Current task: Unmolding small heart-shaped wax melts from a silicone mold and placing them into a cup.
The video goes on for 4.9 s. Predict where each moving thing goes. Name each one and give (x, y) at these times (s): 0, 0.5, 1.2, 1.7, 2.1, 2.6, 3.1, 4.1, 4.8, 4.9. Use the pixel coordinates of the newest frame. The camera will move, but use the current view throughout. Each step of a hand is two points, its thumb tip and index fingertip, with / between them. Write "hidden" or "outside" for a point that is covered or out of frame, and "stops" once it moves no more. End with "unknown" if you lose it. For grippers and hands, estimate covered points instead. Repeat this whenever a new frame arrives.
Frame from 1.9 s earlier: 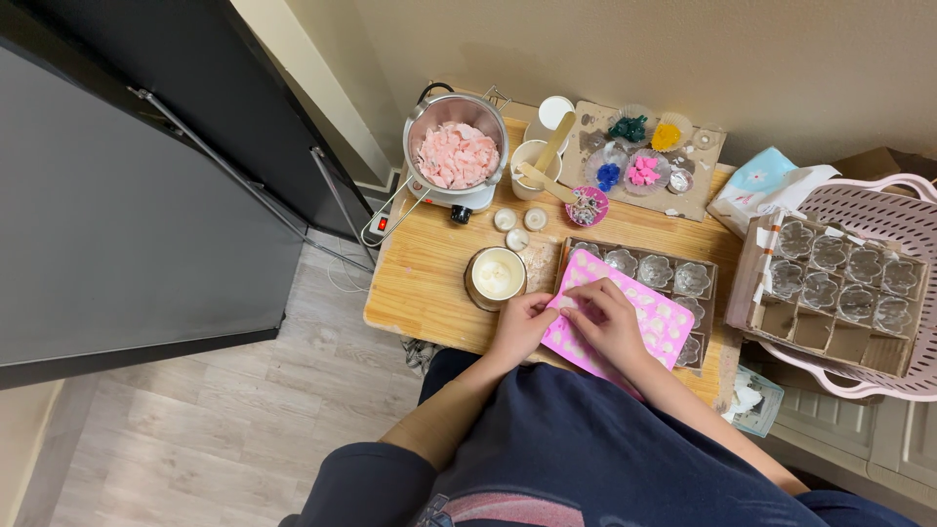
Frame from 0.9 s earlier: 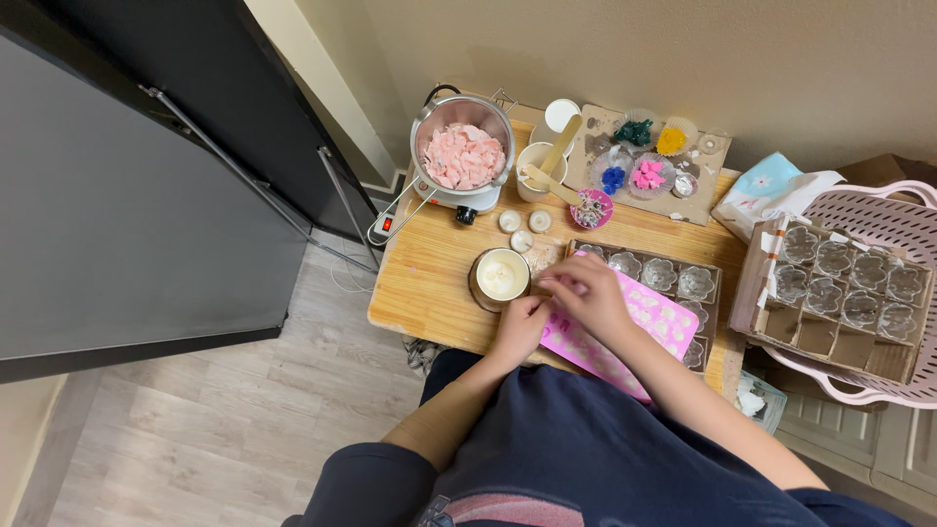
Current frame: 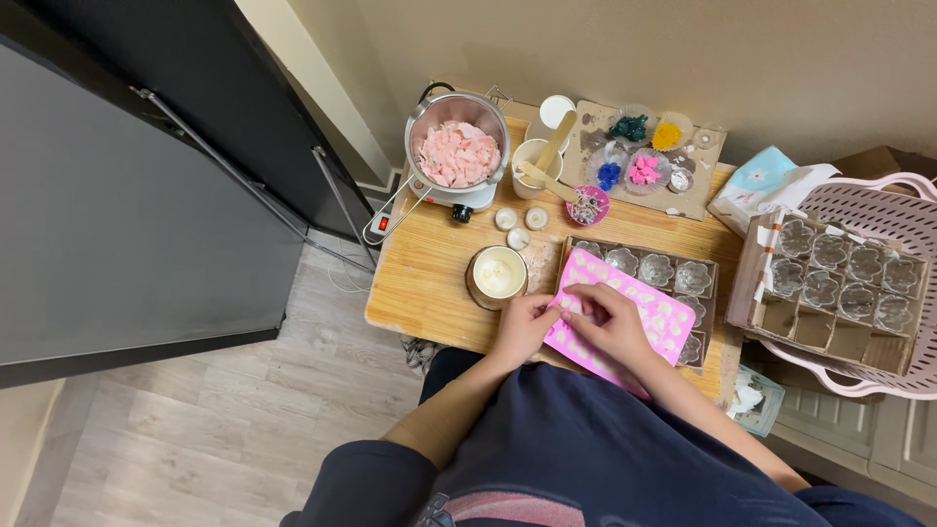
white heart wax melt: (568, 303) (567, 302) (515, 275) hidden hidden hidden hidden hidden hidden hidden
white heart wax melt: hidden hidden hidden hidden hidden (564, 298) (564, 296) (552, 269) hidden hidden
left hand: (560, 309)/(566, 308) (560, 309)/(566, 305) (551, 302)/(552, 291) (558, 311)/(558, 300) (559, 310)/(558, 305) (557, 310)/(561, 301) (559, 310)/(560, 299) (555, 297)/(556, 295) (557, 304)/(559, 301) (560, 304)/(562, 300)
right hand: (567, 318)/(569, 290) (569, 311)/(569, 293) (520, 281)/(522, 273) (582, 288)/(575, 279) (566, 314)/(564, 286) (563, 314)/(562, 287) (561, 310)/(564, 289) (557, 275)/(555, 267) (579, 282)/(572, 271) (578, 295)/(572, 280)

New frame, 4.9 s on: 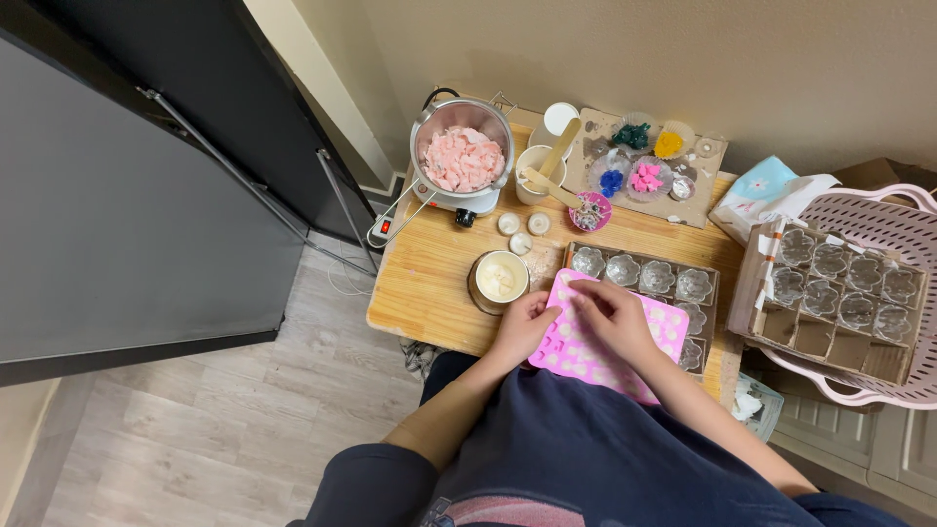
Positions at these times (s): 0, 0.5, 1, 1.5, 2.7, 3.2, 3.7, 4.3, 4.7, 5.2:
white heart wax melt: hidden hidden (568, 298) (567, 298) (523, 260) hidden hidden hidden hidden hidden
left hand: (562, 308)/(564, 304) (564, 308)/(561, 309) (562, 307)/(557, 314) (562, 307)/(558, 312) (554, 299)/(554, 287) (565, 293)/(566, 287) stops
right hand: (580, 299)/(574, 284) (573, 309)/(565, 284) (570, 312)/(566, 286) (568, 311)/(565, 288) (530, 267)/(526, 259) (585, 296)/(579, 279) (574, 297)/(572, 274) (570, 297)/(574, 278) (570, 296)/(575, 281) (581, 281)/(575, 274)

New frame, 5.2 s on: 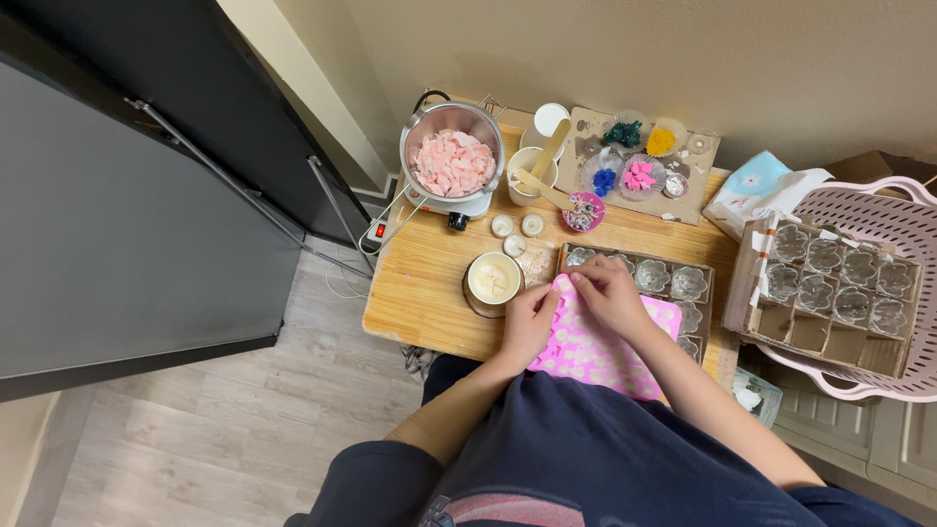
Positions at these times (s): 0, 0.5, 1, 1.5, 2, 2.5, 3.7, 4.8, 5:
pink silicone mold: (602, 338) (602, 337) (602, 338) (602, 339) (601, 338) (606, 337) (622, 323) stops
white heart wax melt: (565, 283) (565, 283) (568, 282) (564, 284) (564, 270) (504, 274) hidden hidden hidden
left hand: (558, 292)/(561, 293) (558, 289)/(560, 288) (559, 292)/(561, 289) (555, 291)/(560, 292) (554, 291)/(556, 292) (550, 316)/(550, 303) (552, 347)/(557, 349) (555, 339)/(560, 345) (556, 339)/(560, 344)
right hand: (573, 280)/(567, 273) (570, 279)/(574, 280) (574, 281)/(575, 278) (570, 295)/(567, 275) (573, 273)/(571, 268) (515, 272)/(516, 267) (588, 368)/(586, 350) (569, 364)/(577, 344) (567, 364)/(577, 345)

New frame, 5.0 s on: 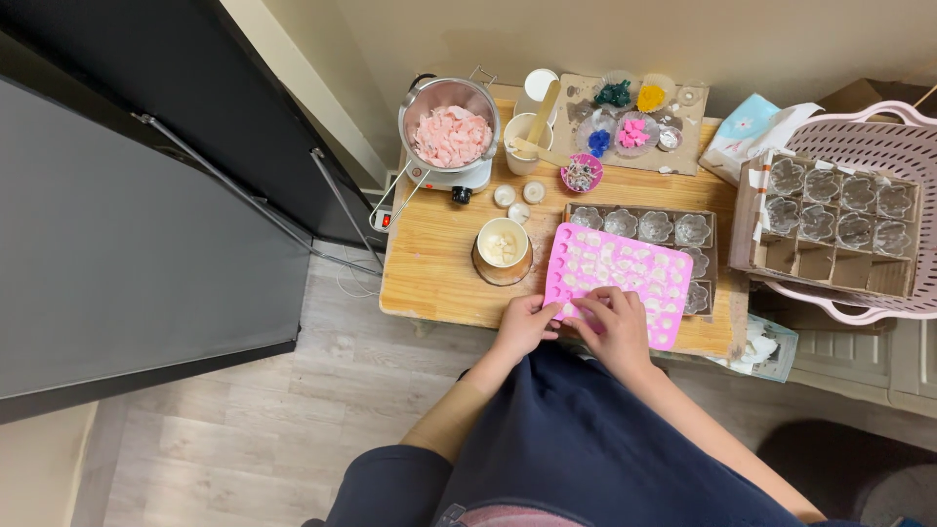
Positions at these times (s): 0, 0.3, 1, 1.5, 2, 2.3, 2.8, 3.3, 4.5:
right hand: (570, 323)/(578, 303) (570, 323)/(578, 304) (572, 318)/(576, 302) (574, 324)/(576, 313) (573, 328)/(574, 315) (573, 323)/(575, 310) (564, 309)/(571, 307) (566, 307)/(571, 305) (567, 302)/(575, 300)

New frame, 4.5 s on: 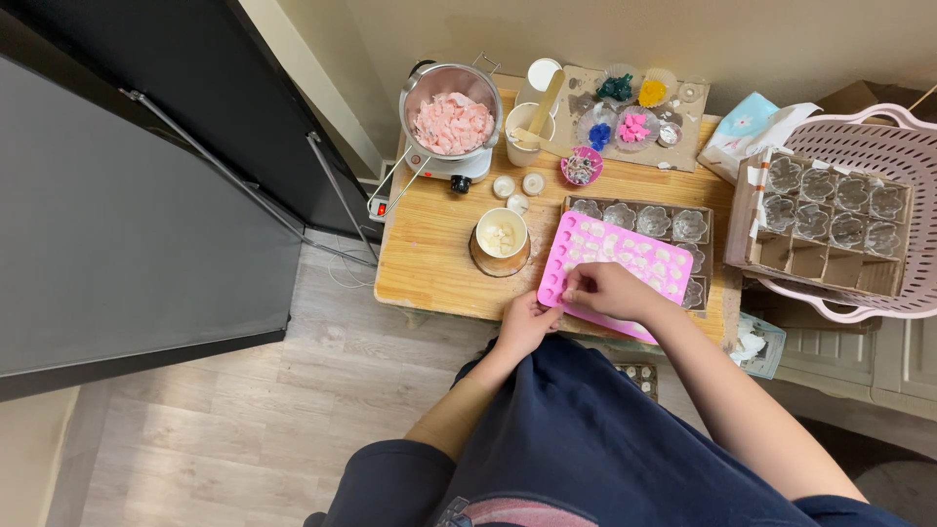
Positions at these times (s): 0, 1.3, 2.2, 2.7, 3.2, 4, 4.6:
white heart wax melt: hidden hidden hidden (578, 278) (578, 278) (580, 277) (587, 252)
left hand: (562, 308)/(561, 302) (537, 285)/(534, 285) (571, 291)/(545, 275) (572, 285)/(568, 280) (575, 291)/(578, 284) (569, 287)/(573, 282) (569, 290)/(570, 283)
right hand: (567, 296)/(575, 295) (604, 258)/(596, 252) (608, 279)/(599, 272) (600, 277)/(593, 266) (596, 283)/(590, 265) (584, 291)/(583, 266) (589, 266)/(587, 248)

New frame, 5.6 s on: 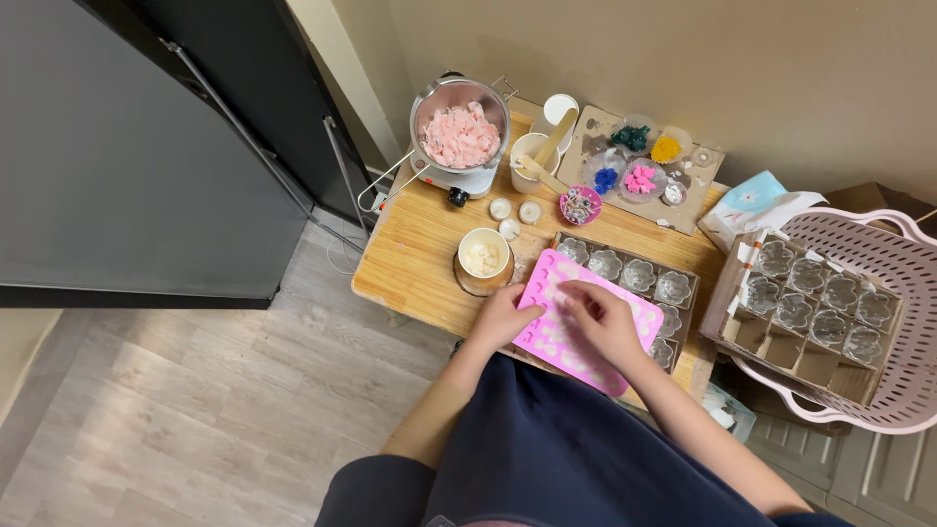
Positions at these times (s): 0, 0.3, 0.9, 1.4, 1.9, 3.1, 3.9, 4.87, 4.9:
right hand: (570, 302)/(564, 287) (557, 310)/(558, 284) (552, 312)/(557, 285) (549, 312)/(552, 284) (545, 304)/(547, 292) (546, 299)/(548, 279) (543, 300)/(551, 281) (541, 291)/(548, 281) (541, 290)/(548, 281)

